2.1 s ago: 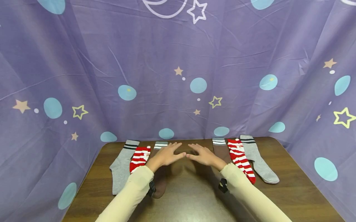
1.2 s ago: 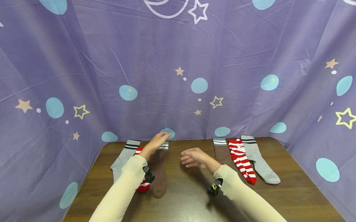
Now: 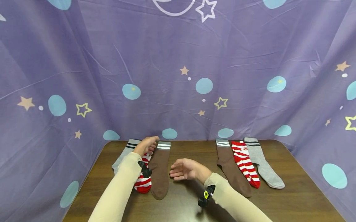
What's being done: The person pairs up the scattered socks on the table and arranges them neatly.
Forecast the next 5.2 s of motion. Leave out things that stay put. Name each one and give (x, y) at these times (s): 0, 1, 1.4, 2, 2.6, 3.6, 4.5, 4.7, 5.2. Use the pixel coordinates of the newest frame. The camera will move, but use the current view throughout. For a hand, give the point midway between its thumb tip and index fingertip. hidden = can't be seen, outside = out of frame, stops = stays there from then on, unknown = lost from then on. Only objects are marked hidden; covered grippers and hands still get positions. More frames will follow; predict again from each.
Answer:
left hand: (153, 143) (154, 146) (155, 149) (154, 153) (157, 151) (156, 150) unknown
right hand: (168, 167) (166, 169) (164, 168) (165, 171) (164, 174) (160, 177) stops

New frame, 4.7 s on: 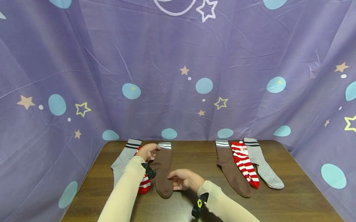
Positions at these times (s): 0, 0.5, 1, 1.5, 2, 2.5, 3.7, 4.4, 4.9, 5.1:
brown sock with striped gray cuff: (162, 168) (162, 167) (161, 167) (163, 166) (165, 163) (167, 157) (177, 143) (182, 144) (185, 145) (186, 147)
left hand: (157, 150) (158, 151) (157, 151) (155, 146) (160, 145) (160, 141) (156, 133) (157, 139) (157, 143) (158, 145)
right hand: (164, 178) (161, 179) (162, 179) (164, 175) (164, 172) (170, 163) (191, 146) (200, 141) (204, 139) (205, 139)

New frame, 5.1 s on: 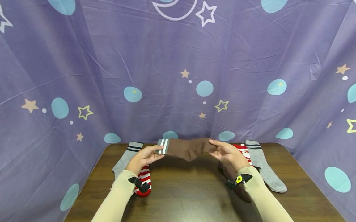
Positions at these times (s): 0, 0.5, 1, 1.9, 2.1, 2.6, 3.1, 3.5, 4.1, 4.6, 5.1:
brown sock with striped gray cuff: (186, 149) (186, 151) (186, 150) (186, 151) (186, 151) (188, 151) (188, 150) (188, 150) (188, 155) stops
right hand: (206, 142) (206, 142) (206, 144) (207, 146) (208, 145) (210, 142) (209, 142) (210, 144) (209, 147) (208, 150) (208, 150)

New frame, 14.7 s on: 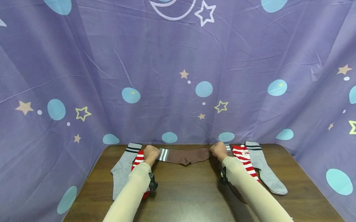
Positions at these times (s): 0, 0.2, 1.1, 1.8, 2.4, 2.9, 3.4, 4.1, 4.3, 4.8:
left hand: (154, 153) (155, 152) (178, 143) (197, 157) (208, 163) (210, 163) (211, 165) (213, 165) stops
right hand: (208, 151) (208, 150) (215, 141) (227, 150) (232, 159) (231, 161) stops

